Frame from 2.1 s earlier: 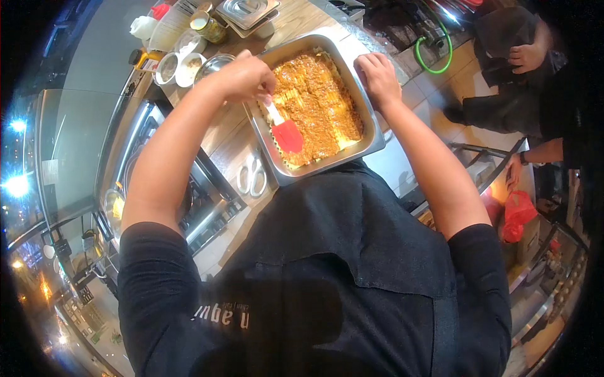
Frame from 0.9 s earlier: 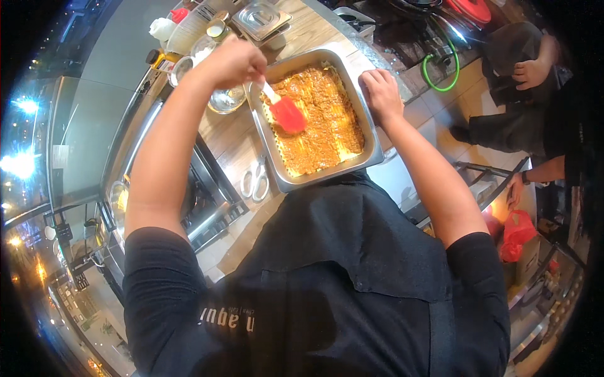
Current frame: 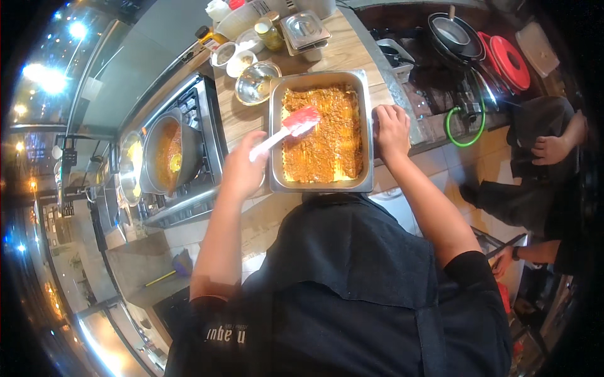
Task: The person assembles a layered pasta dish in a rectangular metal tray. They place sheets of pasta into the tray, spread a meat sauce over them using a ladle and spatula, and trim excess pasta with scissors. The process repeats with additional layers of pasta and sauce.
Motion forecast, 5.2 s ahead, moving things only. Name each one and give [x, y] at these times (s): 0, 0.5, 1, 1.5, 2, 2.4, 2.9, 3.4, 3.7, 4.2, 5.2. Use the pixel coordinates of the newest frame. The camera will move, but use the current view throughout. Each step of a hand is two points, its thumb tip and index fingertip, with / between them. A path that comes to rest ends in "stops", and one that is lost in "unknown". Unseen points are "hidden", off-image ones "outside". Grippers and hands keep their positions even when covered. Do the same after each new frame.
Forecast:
red spatula with white handle: [281, 135] [286, 152] [297, 149] [268, 170] [243, 105] stops
ridged lasagna sheet: hidden hidden hidden hidden hidden hidden hidden hidden hidden [145, 160] [199, 136]
left hand: [263, 149]/[263, 137] [272, 183]/[273, 166] [288, 186]/[293, 165] [245, 200]/[254, 183] [242, 132]/[237, 115] [184, 155]/[175, 136] [146, 187]/[144, 188] [158, 182]/[151, 183] [158, 177]/[151, 172] [156, 174]/[151, 171] [166, 151]/[177, 134]
right hand: [378, 121]/[378, 112] [375, 123]/[375, 113] [376, 123]/[375, 112] [376, 122]/[375, 112] [388, 117]/[386, 107] [428, 121]/[429, 113] [412, 217]/[415, 208] [395, 237]/[398, 226] [386, 241]/[389, 230] [382, 238]/[382, 227] [295, 143]/[258, 158]

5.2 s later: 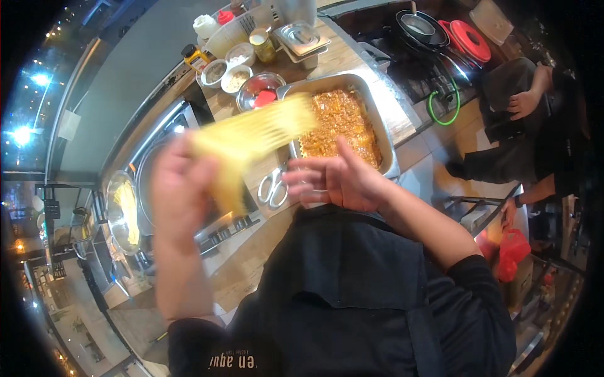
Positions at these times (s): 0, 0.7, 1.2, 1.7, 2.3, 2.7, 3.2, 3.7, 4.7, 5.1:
white-handled scissors: [277, 183] [277, 183] [277, 183] [277, 183] [277, 183] [277, 183] [277, 183] [283, 173] [290, 165] [289, 168]
ridged lasagna sheet: [247, 137] [318, 174] [311, 142] [311, 149] [310, 152] [309, 134] [308, 136] [307, 140] [308, 129] [309, 130]
left hand: [208, 158]/[213, 139] [311, 193]/[309, 189] [313, 173]/[309, 168] [311, 178]/[304, 171] [309, 177]/[300, 170] [310, 177]/[302, 170] [262, 207]/[257, 200] [279, 193]/[273, 174] [268, 171]/[275, 157] [268, 176]/[272, 166]
right hand: [338, 137]/[294, 163] [322, 139]/[316, 127] [303, 101]/[305, 98] [308, 119]/[300, 105] [307, 127]/[293, 106] [336, 171]/[315, 167] [326, 181]/[320, 178] [329, 184]/[326, 181] [324, 152]/[322, 147] [324, 154]/[321, 150]

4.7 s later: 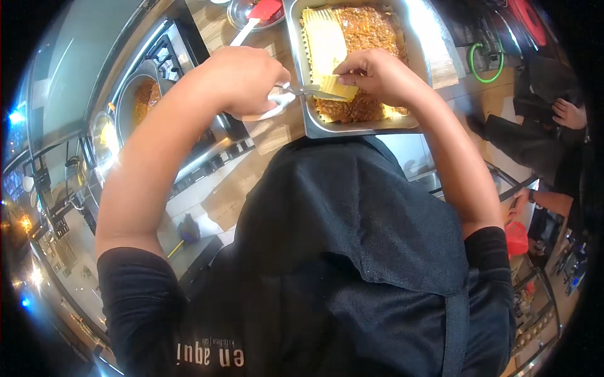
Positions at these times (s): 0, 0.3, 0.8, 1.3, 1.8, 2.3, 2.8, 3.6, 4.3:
white-handled scissors: [294, 93] [294, 97] [302, 106] [289, 116] [276, 107] [275, 114] stops
ridged lasagna sheet: hidden hidden hidden hidden hidden hidden hidden [121, 150] [86, 155]
small pasta offcut: hidden hidden hidden [343, 73] [346, 88] [271, 104] [109, 148] [113, 173] hidden
left hand: [265, 99]/[276, 81] [265, 106]/[272, 91] [279, 116]/[284, 102] [265, 132]/[268, 115] [275, 128]/[267, 106] [256, 107]/[258, 101] [113, 146]/[105, 139] [135, 169]/[131, 169] [59, 167]/[59, 171]
right hand: [343, 79]/[341, 73] [341, 82]/[338, 76] [339, 86]/[335, 80] [354, 77]/[351, 69] [354, 97]/[348, 89] [281, 94]/[271, 69] [215, 128]/[200, 98] [311, 128]/[299, 105] [287, 138]/[270, 118]

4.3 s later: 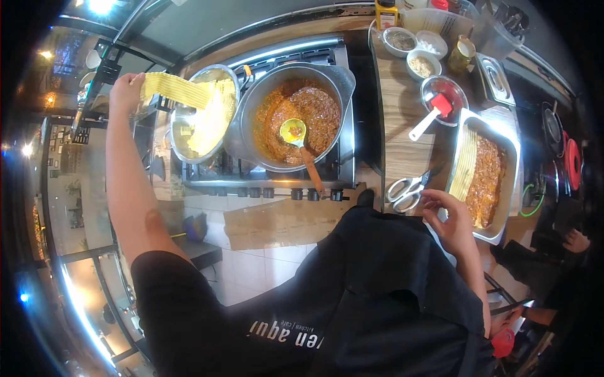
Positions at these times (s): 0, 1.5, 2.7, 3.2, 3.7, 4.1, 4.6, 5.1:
white-handled scissors: [413, 188] [413, 188] [413, 188] [414, 187] [400, 194] [446, 190] [454, 189] [457, 188]
ridged lasagna sheet: [179, 90] [480, 187] [486, 171] [477, 179] [480, 179] [482, 171] stops
left hand: [145, 74]/[138, 80] [469, 228]/[483, 224] [478, 202]/[478, 188] [403, 203]/[406, 187] [388, 211]/[393, 187] [432, 190]/[441, 177] [445, 183]/[445, 175] [446, 183]/[446, 178]
right hand: [426, 213]/[424, 193] [487, 154]/[487, 148] [477, 212]/[477, 196] [465, 226]/[464, 223] [473, 218]/[472, 216] [483, 194]/[481, 188] [483, 187]/[481, 181] [482, 187]/[480, 180]

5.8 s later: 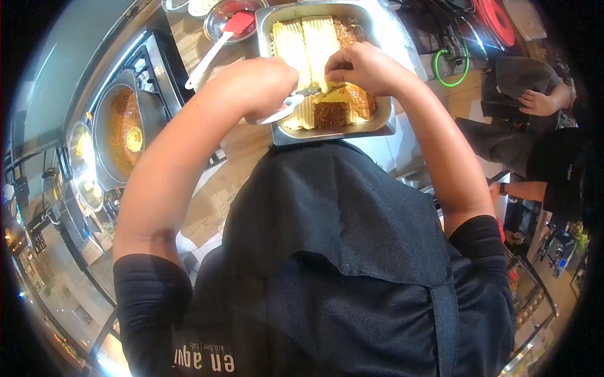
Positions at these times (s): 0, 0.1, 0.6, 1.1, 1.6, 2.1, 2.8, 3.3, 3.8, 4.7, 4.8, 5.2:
white-handled scissors: [297, 98] [296, 100] [282, 122] [242, 111] [248, 107] stops
ridged lasagna sheet: hidden hidden hidden hidden hidden hidden hidden [97, 154] [81, 173] [277, 105] [322, 90] [354, 71]
small pasta offcut: hidden hidden [335, 69] [304, 116] [159, 152] [74, 193] [98, 191] [98, 191] hidden hidden hidden hidden
left hand: [276, 103]/[273, 98] [277, 103]/[276, 99] [261, 124]/[260, 117] [241, 137]/[233, 115] [179, 134]/[194, 128] [68, 180]/[73, 177] [114, 162]/[107, 167] [112, 155]/[111, 160] [67, 167]/[71, 169] [264, 122]/[270, 104] [319, 111]/[319, 101] [360, 90]/[349, 91]
right hand: [333, 78]/[330, 72] [333, 79]/[329, 73] [344, 67]/[344, 61] [300, 118]/[296, 111] [195, 163]/[178, 161] [152, 170]/[116, 178] [280, 140]/[253, 117] [271, 147]/[249, 128] [261, 152]/[242, 136] [328, 43]/[313, 48] [349, 37]/[343, 34] [350, 21]/[349, 14]

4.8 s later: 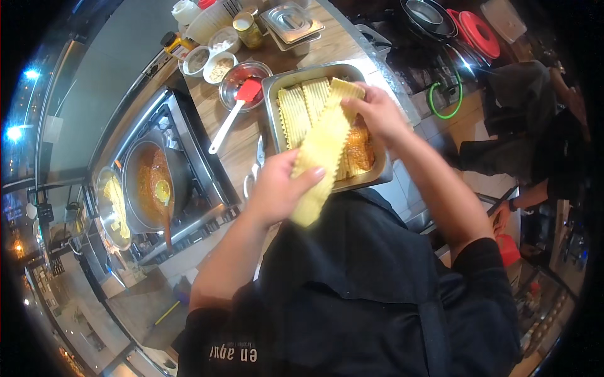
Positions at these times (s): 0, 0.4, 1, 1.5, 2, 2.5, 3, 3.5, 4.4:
white-handled scissors: [256, 170] [256, 170] [256, 170] [256, 170] [256, 170] [262, 158] [261, 165] [290, 172] [327, 146]
ridged lasagna sheet: [324, 151] [353, 126] [351, 126] [352, 129] [350, 113] [353, 122] [353, 120] [351, 113] [348, 106]
left hand: [321, 170]/[321, 161] [360, 143]/[351, 144] [359, 148]/[353, 146] [357, 150]/[347, 147] [355, 137]/[355, 140] [266, 171]/[259, 167] [260, 190]/[249, 174] [280, 196]/[280, 166] [312, 155]/[321, 141]
right hand: [342, 98]/[338, 95] [344, 79]/[342, 71] [353, 109]/[342, 86] [348, 105]/[337, 79] [368, 155]/[361, 144] [368, 163]/[369, 165] [363, 170]/[368, 168] [360, 130]/[356, 124] [356, 130]/[352, 124]

